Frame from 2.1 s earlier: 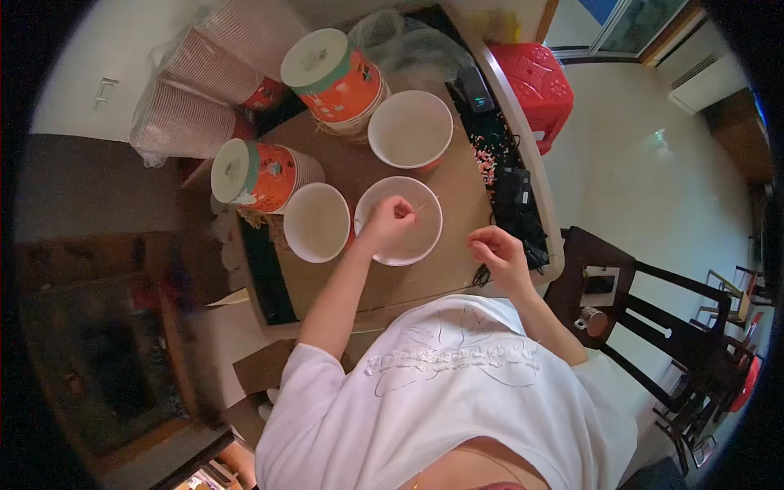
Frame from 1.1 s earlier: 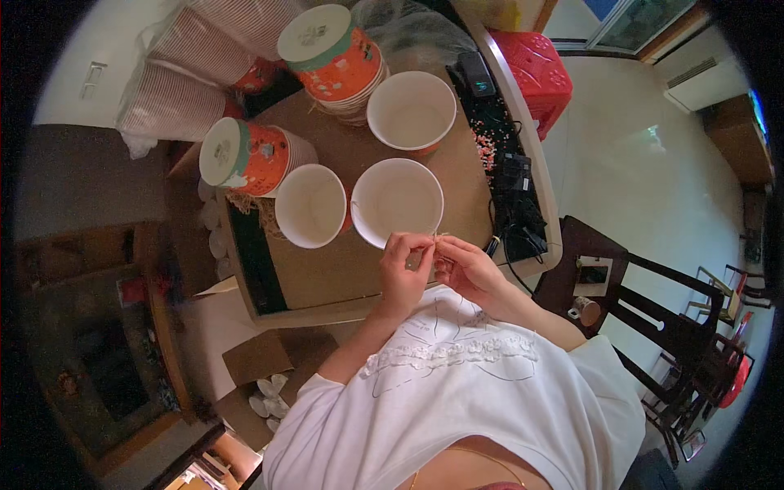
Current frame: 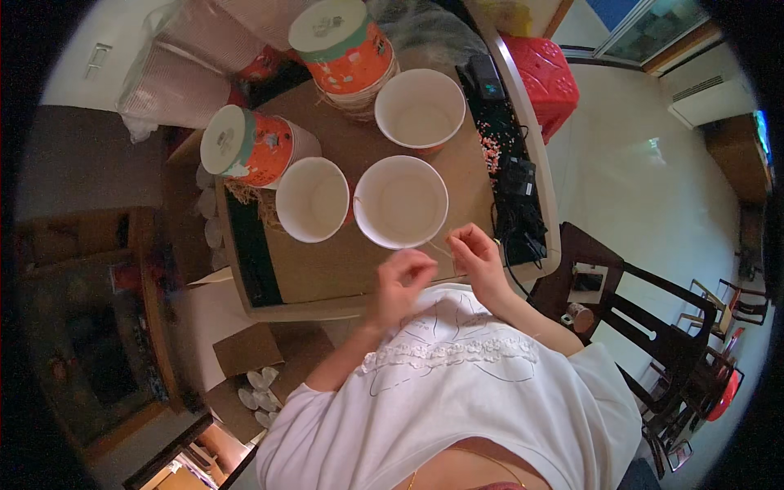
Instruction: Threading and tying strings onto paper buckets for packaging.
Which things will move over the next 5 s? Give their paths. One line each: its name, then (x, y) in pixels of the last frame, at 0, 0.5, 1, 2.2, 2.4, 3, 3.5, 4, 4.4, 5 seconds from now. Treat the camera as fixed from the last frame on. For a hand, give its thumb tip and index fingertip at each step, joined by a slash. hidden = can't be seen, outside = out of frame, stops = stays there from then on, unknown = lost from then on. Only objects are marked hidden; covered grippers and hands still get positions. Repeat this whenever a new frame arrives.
piece of twine: (441, 249) (440, 248) (450, 223) (448, 229) (452, 228) (454, 213) (438, 206) (446, 209) (448, 220) (442, 200)
left hand: (431, 270)/(430, 264) (435, 244)/(433, 251) (445, 222)/(438, 206) (442, 214)/(444, 200) (447, 215)/(448, 215) (451, 217)/(446, 211) (435, 212)/(435, 199) (440, 212)/(445, 203) (439, 204)/(438, 201) (440, 197)/(436, 197)
right hand: (453, 240)/(452, 244) (444, 255)/(448, 251) (456, 221)/(459, 220) (457, 210)/(453, 211) (460, 218)/(456, 221) (460, 215)/(460, 215) (442, 205)/(444, 202) (449, 207)/(451, 205) (455, 225)/(457, 216) (447, 197)/(452, 194)

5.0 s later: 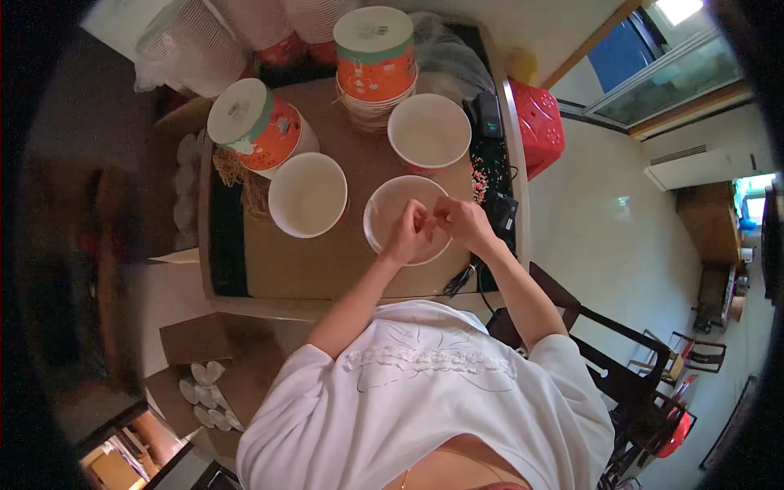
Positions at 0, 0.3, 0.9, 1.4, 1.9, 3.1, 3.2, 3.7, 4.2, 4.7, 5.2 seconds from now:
orange paper bucket: (404, 218) (406, 214) (406, 211) (407, 213) (408, 212) (411, 208) (413, 208) (404, 223) (423, 236) (426, 258) (414, 108)
piece of twine: (431, 220) (435, 227) (385, 212) (384, 211) (384, 211) (428, 221) (434, 221) (452, 225) (461, 217) (444, 173) (419, 116)
left hand: (430, 217)/(425, 217) (445, 239)/(438, 238) (433, 220)/(435, 226) (434, 223)/(437, 224) (432, 222)/(435, 221) (424, 212)/(423, 213) (432, 215)/(431, 216) (448, 232)/(446, 232) (390, 223)/(383, 193) (392, 232)/(390, 240) (351, 118)/(346, 85)
right hand: (437, 218)/(442, 216) (442, 217)/(442, 214) (446, 229)/(446, 224) (447, 234)/(443, 222) (443, 228)/(444, 225) (440, 227)/(440, 223) (441, 227)/(441, 221) (454, 232)/(456, 228) (463, 223)/(462, 219) (459, 222)/(457, 222) (492, 121)/(476, 83)

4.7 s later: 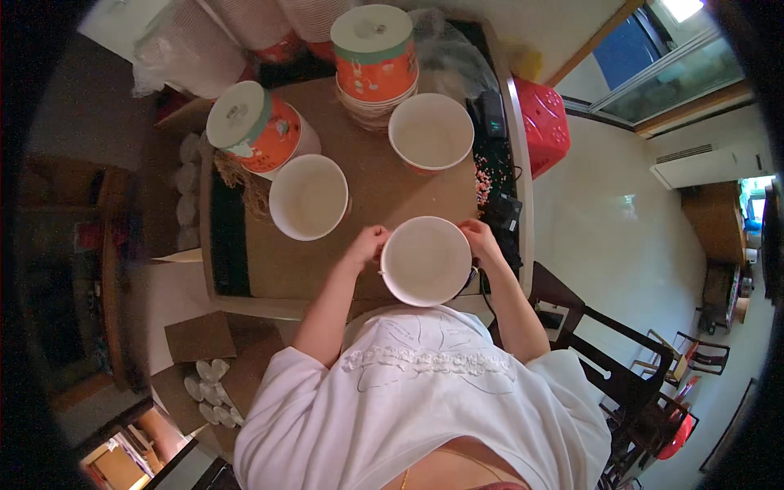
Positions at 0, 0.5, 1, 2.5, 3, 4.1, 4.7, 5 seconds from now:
orange paper bucket: (426, 260) (408, 112) (372, 32) (370, 48) stops
orange paper bucket: (431, 132) (431, 132) (431, 132) (431, 132) (431, 132) (413, 171) (397, 197) (397, 197)
piece of twine: (441, 176) (413, 118) hidden hidden hidden hidden hidden hidden
piece of twine: hidden hidden hidden hidden (366, 248) (445, 205) (435, 256) (421, 256)
left hand: (392, 233)/(390, 241) (343, 122)/(338, 87) (333, 37)/(342, 25) (300, 231)/(299, 225) (391, 262)/(389, 258) (429, 213)/(433, 202) (430, 269)/(440, 255) (418, 263)/(421, 255)
right hand: (460, 222)/(458, 222) (490, 122)/(472, 83) (401, 95)/(381, 74) (429, 262)/(425, 257) (400, 254)/(397, 254) (457, 192)/(452, 192) (435, 261)/(429, 265) (427, 258)/(425, 263)

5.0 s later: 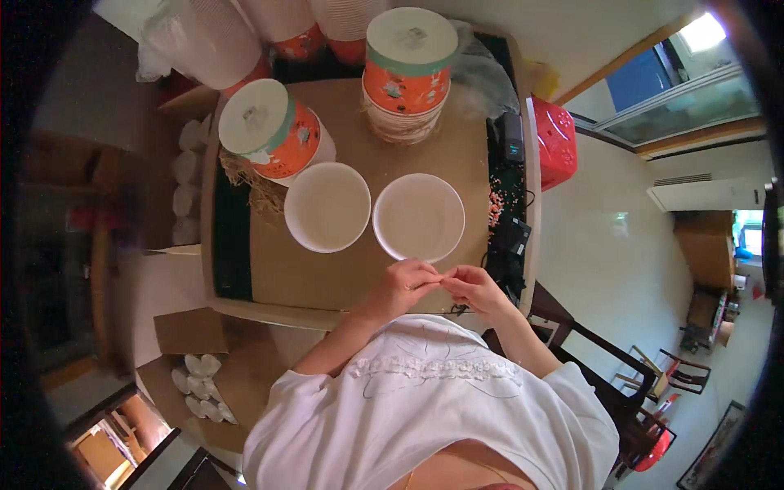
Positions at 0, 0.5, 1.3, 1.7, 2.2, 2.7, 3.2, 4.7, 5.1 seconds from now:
piece of twine: (440, 279) (436, 266) (452, 226) (449, 227) (457, 258) (454, 258) (465, 269) (445, 260) (441, 262)
left hand: (437, 287)/(441, 279) (434, 264)/(430, 268) (445, 231)/(449, 216) (443, 235)/(446, 220) (450, 238)/(452, 235) (450, 237)/(450, 232) (444, 230)/(447, 228) (454, 231)/(450, 230) (444, 221)/(448, 228)
right hand: (445, 281)/(442, 286) (443, 271)/(442, 273) (461, 228)/(462, 222) (454, 229)/(457, 222) (459, 238)/(459, 234) (459, 240)/(456, 236) (445, 287)/(439, 282) (459, 226)/(456, 219) (457, 230)/(454, 225)

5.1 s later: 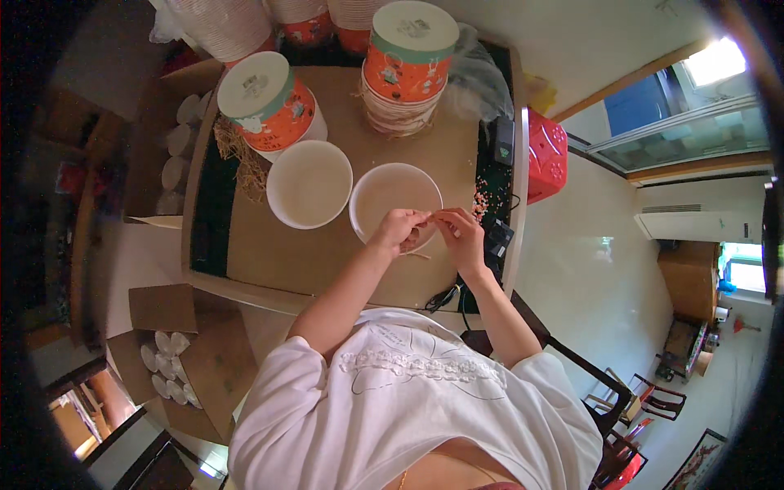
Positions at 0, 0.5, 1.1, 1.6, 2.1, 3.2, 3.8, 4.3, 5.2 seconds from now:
orange paper bucket: (396, 206) (395, 205) (394, 205) (394, 205) (395, 206) (396, 207) (396, 202) (403, 198) (437, 197)
piece of twine: (419, 254) (419, 254) (419, 254) (418, 254) (417, 255) (426, 216) (444, 235) (417, 229) (400, 241)
left hand: (426, 213)/(429, 221) (427, 218)/(430, 218) (426, 217)/(429, 212) (421, 208)/(421, 207) (419, 207)/(418, 207) (424, 209)/(421, 210) (442, 245)/(437, 244) (395, 212)/(397, 213) (394, 265)/(395, 266)
right hand: (437, 223)/(435, 217) (439, 220)/(436, 214) (438, 218)/(441, 214) (434, 220)/(436, 213) (432, 221)/(432, 213) (432, 222)/(432, 219) (444, 233)/(444, 227) (440, 237)/(438, 228) (435, 159)/(423, 153)

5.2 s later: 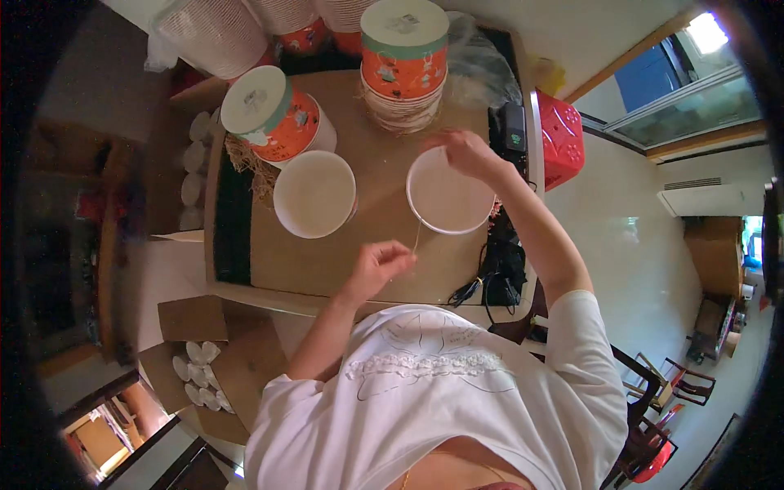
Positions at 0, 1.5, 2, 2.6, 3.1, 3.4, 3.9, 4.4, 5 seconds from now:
orange paper bucket: (451, 190) (450, 194) (450, 194) (450, 194) (450, 194) (450, 190) (431, 201) (423, 195) (426, 194)
piece of twine: (416, 238) (421, 211) (425, 219) (426, 220) (427, 218) (426, 214) (423, 212) (397, 202) (392, 206)
left hand: (411, 262)/(412, 263) (399, 260)/(396, 250) (427, 266)/(427, 261) (432, 261)/(426, 265) (438, 261)/(433, 261) (448, 245)/(460, 231) (436, 215)/(443, 200) (441, 223)/(448, 207) (452, 215)/(457, 202)
right hand: (445, 152)/(432, 147) (441, 269)/(439, 242) (431, 274)/(440, 258) (434, 271)/(437, 270) (443, 269)/(445, 268) (451, 270)/(452, 271) (456, 211)/(460, 206) (454, 217)/(457, 213) (460, 213)/(456, 214)

